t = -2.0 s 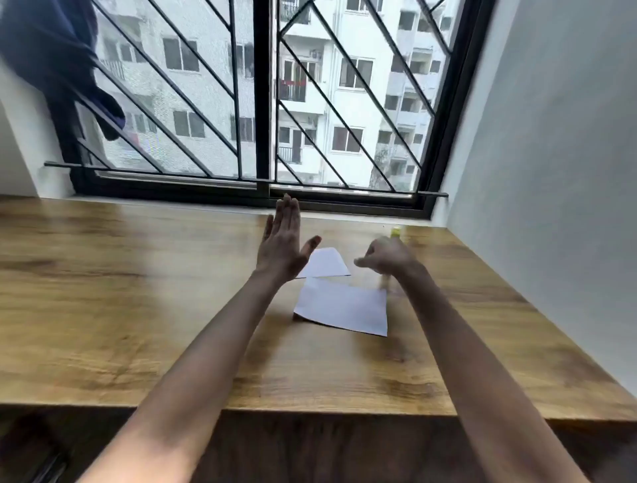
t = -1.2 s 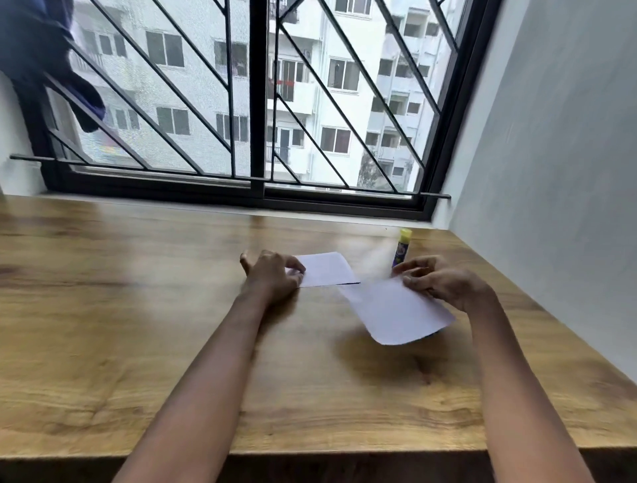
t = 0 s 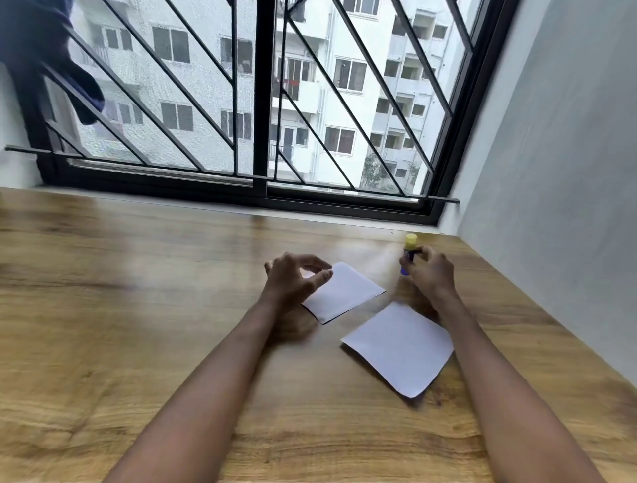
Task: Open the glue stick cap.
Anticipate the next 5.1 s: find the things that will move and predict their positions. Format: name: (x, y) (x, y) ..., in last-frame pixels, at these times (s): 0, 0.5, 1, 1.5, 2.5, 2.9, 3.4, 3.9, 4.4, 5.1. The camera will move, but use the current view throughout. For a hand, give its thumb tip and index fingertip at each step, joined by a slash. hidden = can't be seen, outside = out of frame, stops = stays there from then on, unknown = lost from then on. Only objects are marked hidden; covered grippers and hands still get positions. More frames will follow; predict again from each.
blue glue stick: (407, 261) (328, 276) (341, 262) (357, 263) (322, 245) (325, 242) (327, 248) (328, 251) (327, 250) (323, 243)
yellow glue stick cap: (411, 240) (318, 246) (296, 255) (279, 263) hidden hidden hidden hidden hidden hidden
left hand: (334, 268)/(332, 268) (311, 236)/(333, 236) (292, 235)/(288, 231) (291, 256)/(277, 251) (321, 240)/(325, 236) (324, 240)/(325, 233) (328, 245)/(331, 239) (329, 246)/(331, 238) (325, 243)/(327, 239) (325, 241)/(329, 237)
right hand: (403, 257)/(409, 251) (325, 269)/(313, 275) (330, 275)/(341, 264) (345, 269)/(353, 260) (339, 252)/(323, 264) (335, 255)/(328, 256) (343, 248)/(328, 272) (344, 250)/(325, 273) (342, 246)/(325, 265) (335, 251)/(329, 267)

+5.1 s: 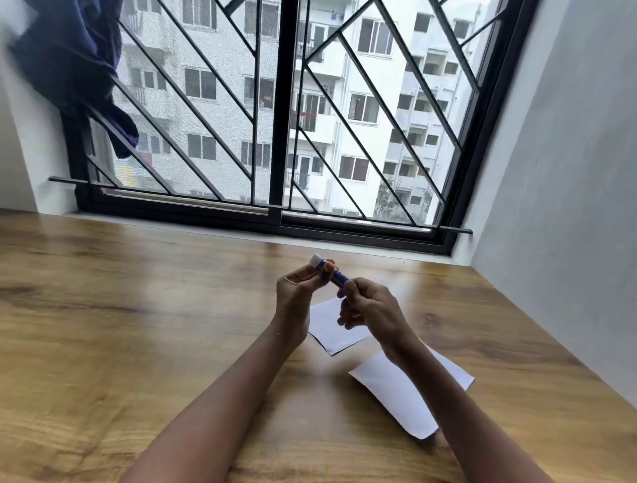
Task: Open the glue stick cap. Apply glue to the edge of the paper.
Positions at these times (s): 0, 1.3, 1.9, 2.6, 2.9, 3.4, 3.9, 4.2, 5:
blue glue stick: (331, 273) (337, 278) (343, 286) (384, 273) (375, 277) (337, 286) (326, 290) stops
left hand: (334, 271)/(338, 268) (337, 274)/(341, 271) (344, 279)/(346, 275) (311, 319)/(302, 309) (321, 320)/(313, 304) (330, 311)/(310, 295) (329, 312)/(305, 288) stops
right hand: (344, 281)/(338, 297) (347, 288)/(342, 291) (354, 281)/(334, 310) (374, 279)/(377, 262) (368, 275)/(362, 275) (325, 289)/(329, 293) (312, 300)/(321, 302) (311, 299)/(319, 300) (316, 299)/(325, 299)

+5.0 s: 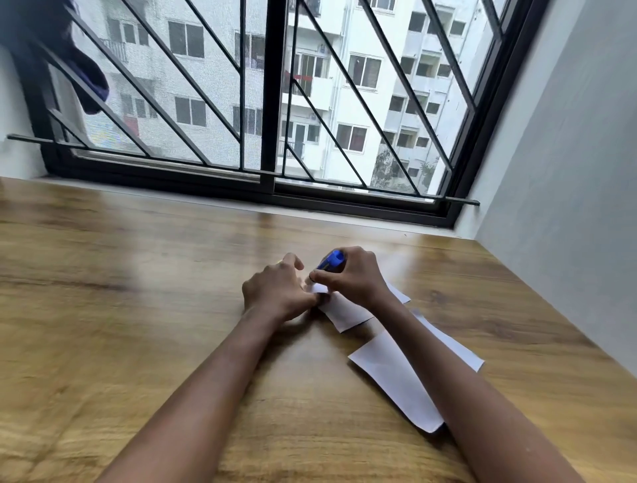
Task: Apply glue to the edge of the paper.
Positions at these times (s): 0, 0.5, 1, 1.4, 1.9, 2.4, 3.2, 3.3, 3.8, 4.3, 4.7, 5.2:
smaller white paper sheet: (348, 310) (348, 310) (348, 310) (348, 310) (348, 310) (362, 302) (357, 299) stops
blue glue stick: (327, 265) (336, 264) (342, 263) (352, 260) (353, 260) (354, 261) (362, 259) (364, 258) (372, 257) (384, 257) stops
left hand: (323, 287)/(301, 262) (332, 288)/(303, 262) (333, 291)/(305, 263) (331, 292)/(327, 267) (313, 289)/(349, 287) (347, 300)/(348, 283) (350, 300)/(350, 284) (351, 301)/(351, 284) (352, 302)/(351, 282) (345, 304)/(353, 286) (340, 304)/(361, 282) (340, 306)/(363, 284)
right hand: (313, 275)/(322, 275) (321, 272)/(328, 273) (329, 271)/(338, 272) (339, 269)/(347, 270) (340, 269)/(347, 270) (338, 269)/(343, 273) (347, 267)/(355, 269) (349, 268)/(357, 270) (359, 263)/(368, 266) (369, 258)/(377, 263) stops

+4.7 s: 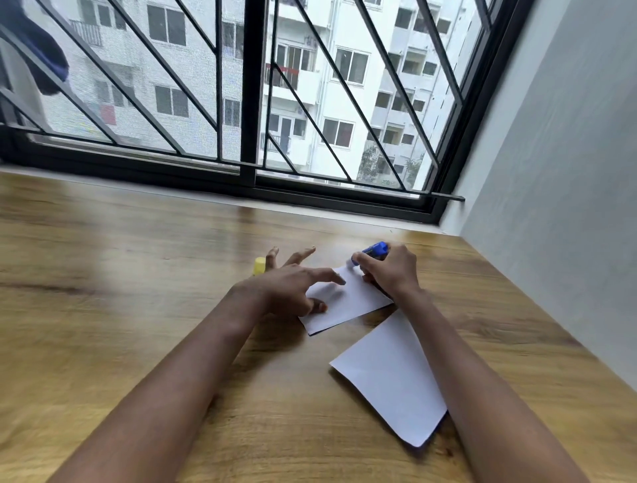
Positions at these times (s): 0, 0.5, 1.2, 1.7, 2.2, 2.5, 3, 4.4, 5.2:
blue glue stick: (369, 254) (369, 253) (376, 259) (379, 263) (387, 270) (390, 273) (399, 278) (361, 291) (338, 306)
right hand: (356, 254)/(363, 260) (355, 253)/(362, 260) (360, 263)/(372, 268) (362, 268)/(370, 272) (371, 275)/(378, 280) (376, 277)/(382, 282) (383, 283)/(392, 287) (346, 300)/(352, 292) (323, 318)/(329, 309)

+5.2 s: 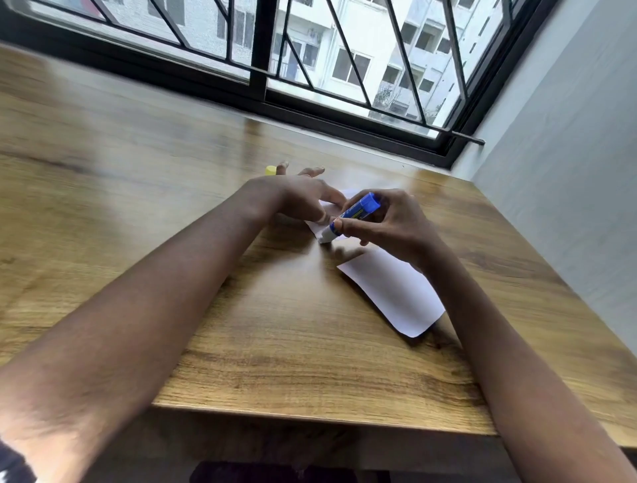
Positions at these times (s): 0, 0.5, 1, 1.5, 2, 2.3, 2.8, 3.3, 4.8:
smaller white paper sheet: (331, 219) (331, 219) (331, 219) (331, 219) (331, 219) (331, 219) (331, 219) (345, 232) (343, 211)
blue glue stick: (350, 217) (363, 215) (374, 213) (384, 211) (399, 208) (411, 208) (425, 205) (441, 192) (369, 211)
left hand: (323, 215)/(351, 200) (330, 220)/(354, 205) (332, 220)/(353, 203) (333, 221)/(354, 205) (331, 220)/(354, 203) (333, 221)/(354, 204) (333, 221)/(354, 205) (370, 215)/(358, 199) (340, 219)/(344, 200)
right hand: (335, 226)/(341, 220) (348, 223)/(354, 217) (358, 220)/(363, 217) (370, 216)/(376, 217) (385, 215)/(388, 215) (396, 212)/(399, 215) (409, 204)/(415, 209) (422, 190)/(429, 197) (351, 221)/(357, 216)

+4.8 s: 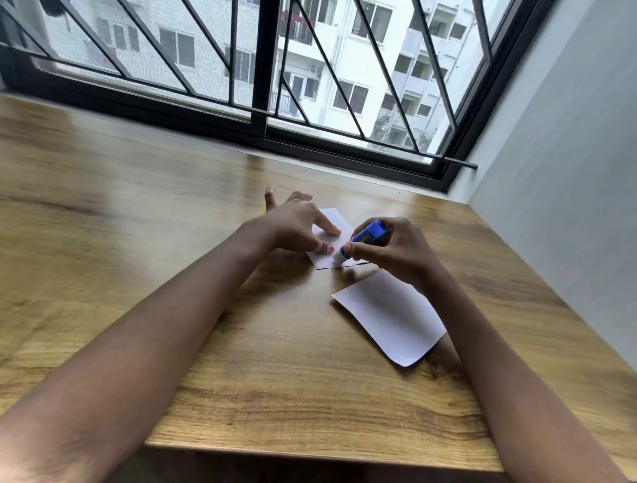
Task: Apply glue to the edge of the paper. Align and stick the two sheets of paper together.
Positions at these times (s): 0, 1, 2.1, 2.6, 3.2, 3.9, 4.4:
smaller white paper sheet: (333, 239) (333, 239) (333, 239) (340, 249) (336, 239) (370, 188) (350, 216)
blue glue stick: (360, 241) (401, 238) (423, 227) (424, 225) stops
left hand: (335, 248)/(339, 229) (336, 249)/(341, 229) (336, 251)/(341, 230) (312, 242)/(354, 226) (314, 243)/(339, 186) (332, 158)/(340, 166) (328, 213)/(325, 200)
right hand: (345, 250)/(352, 245) (388, 243)/(391, 245) (413, 230)/(426, 220) (380, 197)/(371, 187) (342, 208)/(352, 219) (388, 205)/(401, 190) (401, 258)/(412, 250)

